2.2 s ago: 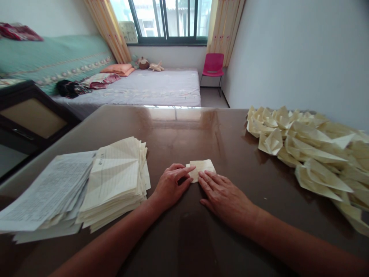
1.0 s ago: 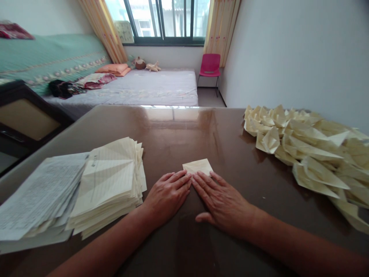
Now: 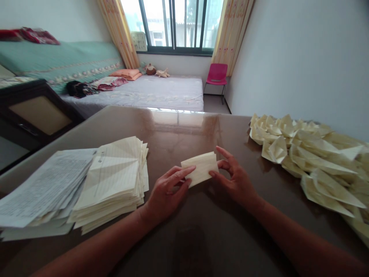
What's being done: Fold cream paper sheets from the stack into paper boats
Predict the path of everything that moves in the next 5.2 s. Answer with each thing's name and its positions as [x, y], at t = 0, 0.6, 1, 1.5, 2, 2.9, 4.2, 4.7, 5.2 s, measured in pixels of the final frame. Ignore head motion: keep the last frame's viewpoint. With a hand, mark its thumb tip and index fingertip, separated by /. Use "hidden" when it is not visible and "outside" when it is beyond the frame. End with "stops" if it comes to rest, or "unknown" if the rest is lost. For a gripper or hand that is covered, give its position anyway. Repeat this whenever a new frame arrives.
folded cream paper sheet: [200, 168] [205, 179] [198, 171] [198, 169] stops
left hand: [189, 182]/[196, 169] [192, 188]/[199, 183] [194, 185]/[197, 183] [192, 187]/[199, 183] [192, 189]/[198, 183] [193, 191]/[202, 181] [192, 191]/[203, 180] [184, 181]/[193, 169] [185, 185]/[196, 178]
right hand: [211, 172]/[217, 148] [211, 167]/[210, 156] [202, 195]/[199, 183] [212, 184]/[207, 183] [206, 171]/[211, 173] [206, 170]/[210, 173] [217, 173]/[217, 176] [212, 174]/[203, 171] [212, 174]/[203, 171]

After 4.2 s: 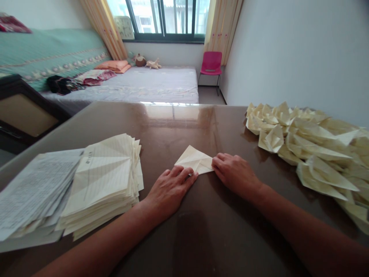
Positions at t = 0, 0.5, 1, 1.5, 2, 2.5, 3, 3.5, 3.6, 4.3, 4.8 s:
left hand: [189, 187]/[199, 175] [180, 177]/[188, 165] [181, 182]/[193, 174] [176, 174]/[187, 166] [187, 186]/[193, 183] [193, 183]/[193, 184] [193, 177]/[189, 173] [187, 172]/[189, 170] [187, 172]/[189, 170] [189, 172]/[192, 174] [188, 171]/[192, 173]
right hand: [214, 167]/[214, 170] [209, 168]/[199, 166] [208, 168]/[199, 166] [208, 168]/[199, 166] [207, 170]/[200, 169] [203, 179]/[201, 179] [204, 181]/[200, 176] [204, 187]/[199, 181] stops

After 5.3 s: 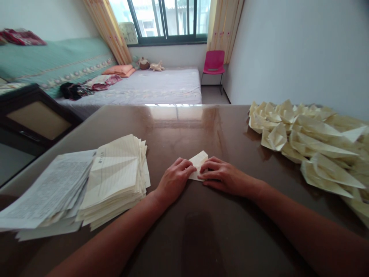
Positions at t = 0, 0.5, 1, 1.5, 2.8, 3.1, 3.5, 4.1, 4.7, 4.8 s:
folded cream paper sheet: [197, 166] [193, 166] [193, 166] [195, 167] [203, 182] [200, 176] [198, 172] stops
left hand: [193, 172]/[196, 172] [191, 192]/[198, 179] [191, 192]/[202, 180] [193, 191]/[203, 183] [212, 219]/[203, 185] [191, 187]/[198, 176] [196, 192]/[195, 179] [186, 187]/[191, 176] [190, 184]/[193, 171] [190, 183]/[192, 171]
right hand: [206, 185]/[200, 183] [206, 183]/[198, 181] [208, 178]/[198, 176] [211, 166]/[202, 159] [208, 167]/[201, 163] [211, 166]/[203, 165] [207, 179]/[200, 169] stops

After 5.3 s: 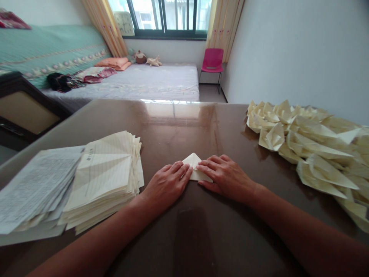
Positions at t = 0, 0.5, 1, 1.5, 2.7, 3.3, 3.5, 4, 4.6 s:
left hand: [186, 180]/[192, 170] [188, 179]/[189, 170] [183, 177]/[188, 165] [184, 176]/[191, 169] [184, 169]/[184, 168] [192, 186]/[197, 176] [194, 187]/[198, 175] [194, 184]/[197, 175] [188, 185]/[188, 174]
right hand: [200, 182]/[197, 168] [198, 183]/[196, 169] [199, 182]/[195, 165] [197, 181]/[196, 164] [204, 166]/[207, 167] [203, 164]/[208, 167] [204, 164]/[208, 167] [203, 171]/[200, 169] [218, 182]/[210, 171]

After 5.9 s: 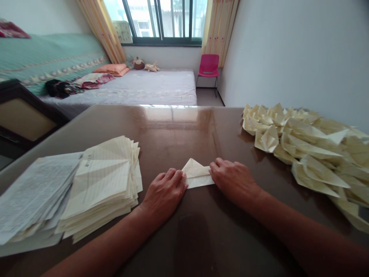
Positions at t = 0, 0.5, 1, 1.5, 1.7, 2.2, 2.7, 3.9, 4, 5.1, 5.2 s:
folded cream paper sheet: [195, 175] [195, 174] [193, 161] [199, 182] [193, 180] [194, 180] [193, 180] [204, 183] [205, 179] [208, 179] [209, 179]
left hand: [186, 184]/[186, 177] [185, 184]/[187, 177] [193, 184]/[196, 170] [188, 177]/[190, 179] [183, 177]/[185, 173] [186, 187]/[190, 180] [185, 199]/[189, 192] [197, 197]/[203, 186] [197, 197]/[203, 186] [207, 198]/[209, 182] [209, 197]/[214, 180]
right hand: [212, 172]/[214, 174] [210, 170]/[212, 169] [207, 170]/[204, 167] [206, 171]/[200, 166] [198, 182]/[196, 180] [198, 181]/[195, 178] [198, 185]/[185, 179] [212, 160]/[211, 160] [215, 175]/[216, 170] [215, 179]/[214, 173] [213, 177]/[214, 169]

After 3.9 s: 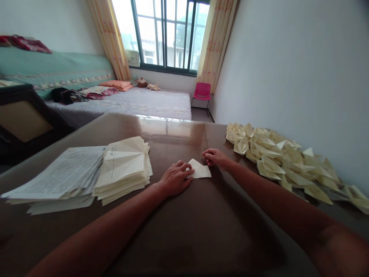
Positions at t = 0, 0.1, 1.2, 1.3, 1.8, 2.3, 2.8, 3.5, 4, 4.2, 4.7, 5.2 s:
left hand: [192, 179]/[197, 172] [192, 179]/[197, 173] [199, 180]/[201, 171] [200, 180]/[204, 170] [200, 179]/[203, 170] [187, 179]/[191, 177] [184, 177]/[188, 176] [186, 174]/[185, 176] [185, 166]/[185, 166] [185, 166]/[185, 166] [188, 169]/[193, 164] [190, 176]/[199, 171]
right hand: [203, 157]/[203, 158] [205, 167]/[206, 165] [205, 171]/[205, 167] [204, 169]/[204, 164] [206, 170]/[204, 163] [207, 181]/[203, 169] [204, 178]/[201, 166] [203, 172]/[202, 174] [203, 166]/[202, 168] stops

